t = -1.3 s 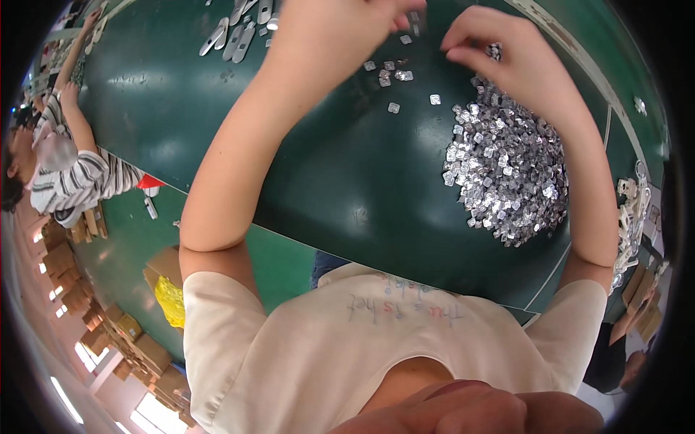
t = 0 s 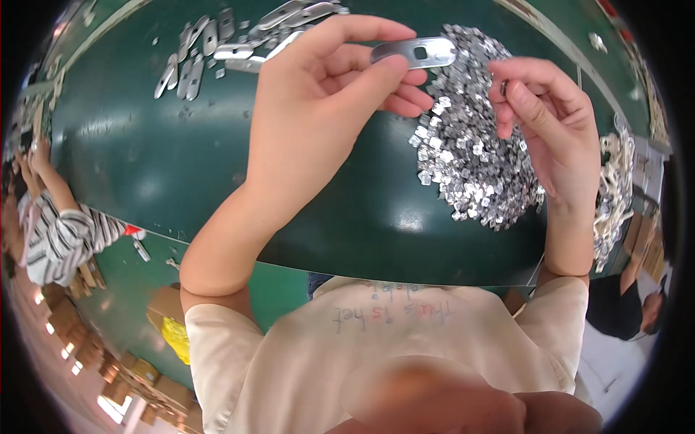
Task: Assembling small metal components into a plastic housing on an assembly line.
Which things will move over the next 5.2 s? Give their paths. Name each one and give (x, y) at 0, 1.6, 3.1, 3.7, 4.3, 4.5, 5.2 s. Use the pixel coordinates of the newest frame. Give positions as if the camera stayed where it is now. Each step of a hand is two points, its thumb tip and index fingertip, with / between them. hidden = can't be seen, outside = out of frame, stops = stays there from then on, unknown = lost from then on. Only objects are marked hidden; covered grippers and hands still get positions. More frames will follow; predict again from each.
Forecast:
oblong silver cover plate: (414, 53) (460, 104) (482, 133) hidden hidden hidden hidden
white plastic housing: hidden hidden (492, 141) (484, 141) outside hidden hidden
small square silver button: (506, 89) (466, 104) hidden hidden hidden hidden hidden
left hand: (404, 63)/(410, 36) (457, 124)/(460, 87) (462, 145)/(464, 107) (449, 129)/(444, 105) (398, 42)/outside (399, 87)/(398, 19) (439, 202)/(400, 119)
right hand: (514, 88)/(490, 60) (593, 31)/(580, 9) (487, 160)/(507, 117) (477, 162)/(492, 125) outside outside (346, 21)/(357, 9)

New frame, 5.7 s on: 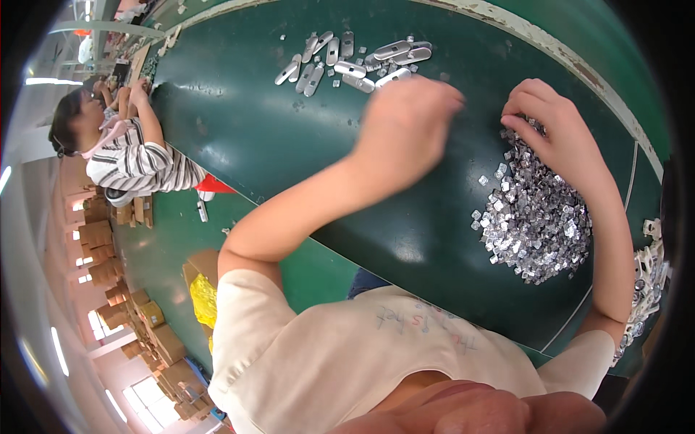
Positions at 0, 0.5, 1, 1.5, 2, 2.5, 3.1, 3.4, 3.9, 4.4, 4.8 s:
oblong silver cover plate: (393, 78) (429, 84) (461, 118) (480, 107) (549, 152) (532, 163) (481, 94) (483, 101) (490, 92) (496, 123) (545, 193)
small square silver button: hidden hidden hidden hidden (572, 203) (539, 175) (495, 109) (493, 111) (494, 101) (486, 121) (530, 183)
white plastic housing: hidden hidden hidden hidden hidden hidden hidden outside outside (599, 77) (647, 216)
left hand: (453, 113)/(456, 106) (426, 95)/(418, 80) (459, 128)/(444, 110) (480, 104)/(483, 105) (522, 165)/(527, 130) (520, 190)/(531, 151) (486, 127)/(489, 99) (480, 125)/(482, 102) (479, 115)/(481, 91) (475, 134)/(478, 105) (517, 195)/(526, 160)
right hand: (515, 118)/(519, 111) (534, 99)/(531, 81) (553, 128)/(554, 120) (557, 154)/(555, 139) (578, 211)/(585, 159) (548, 213)/(558, 179) outside outside outside (599, 102)/(600, 77) (646, 221)/(651, 212)

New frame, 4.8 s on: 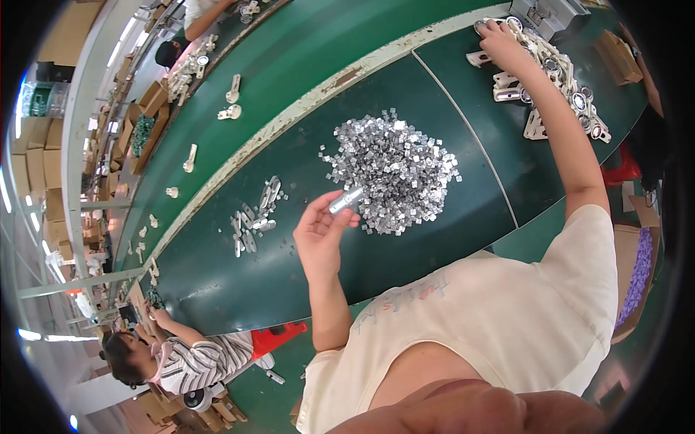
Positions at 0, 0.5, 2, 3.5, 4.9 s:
oblong silver cover plate: (346, 200) (363, 191) hidden hidden hidden
small square silver button: (350, 197) (367, 188) hidden hidden hidden
white plastic housing: hidden (405, 108) (376, 190) hidden hidden
oblong silver cover plate: hidden hidden hidden (312, 219) (368, 199)
left hand: (348, 211)/(338, 192) (362, 204)/(353, 183) (358, 198)/(347, 187) (313, 219)/(306, 218) (367, 210)/(363, 192)
right hand: (490, 58)/(484, 49) (416, 113)/(391, 107) (387, 202)/(371, 176) (345, 178)/(339, 175) (390, 196)/(376, 191)

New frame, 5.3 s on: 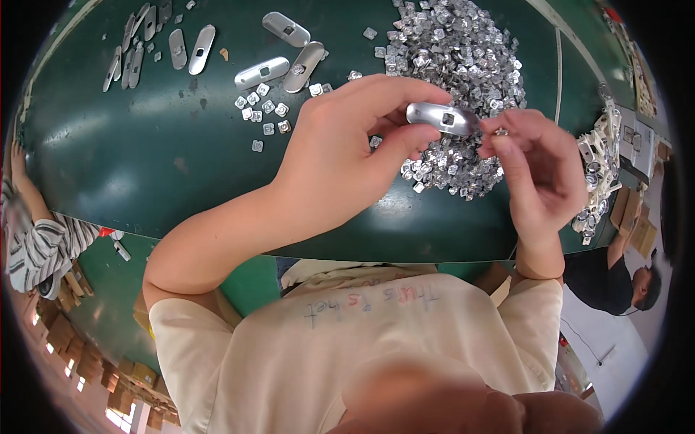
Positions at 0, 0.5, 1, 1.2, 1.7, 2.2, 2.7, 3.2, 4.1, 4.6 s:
oblong silver cover plate: (442, 118) (440, 143) (425, 106) (418, 94) (409, 85) (415, 95) (443, 104) (467, 136) hidden hidden
small square silver button: (501, 133) (456, 148) (432, 107) (425, 95) (416, 87) (419, 95) (449, 105) hidden hidden hidden
white plastic housing: hidden hidden hidden outside hidden (567, 93) (586, 87) (497, 144) (497, 174) hidden
left hand: (420, 138)/(436, 101) (418, 151)/(448, 129) (415, 128)/(422, 90) (406, 115)/(414, 81) (391, 102)/(404, 68) (410, 111)/(418, 75) (412, 120)/(415, 79) (433, 158)/(447, 111) (413, 131)/(432, 117) (502, 169)/(485, 85)
right hand: (494, 148)/(499, 125) (467, 166)/(466, 157) outside unknown

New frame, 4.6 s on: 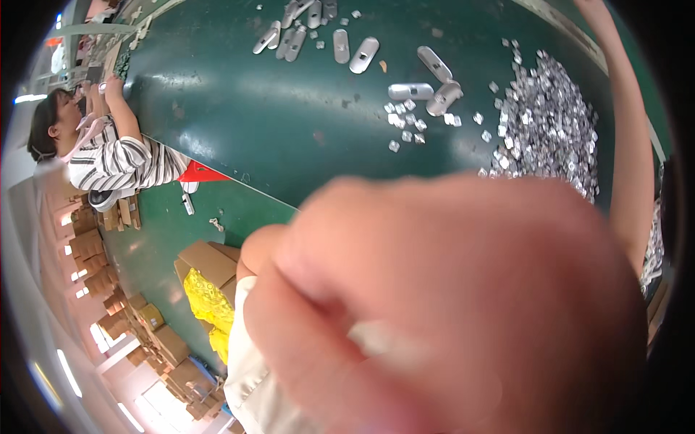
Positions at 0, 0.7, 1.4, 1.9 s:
oblong silver cover plate: (443, 99) (443, 99) (474, 68) (541, 126)
small square silver button: hidden (467, 105) (505, 113) (556, 127)
left hand: (554, 153)/(543, 102) (359, 113)/(377, 109) (470, 72)/(469, 62) (522, 126)/(526, 107)

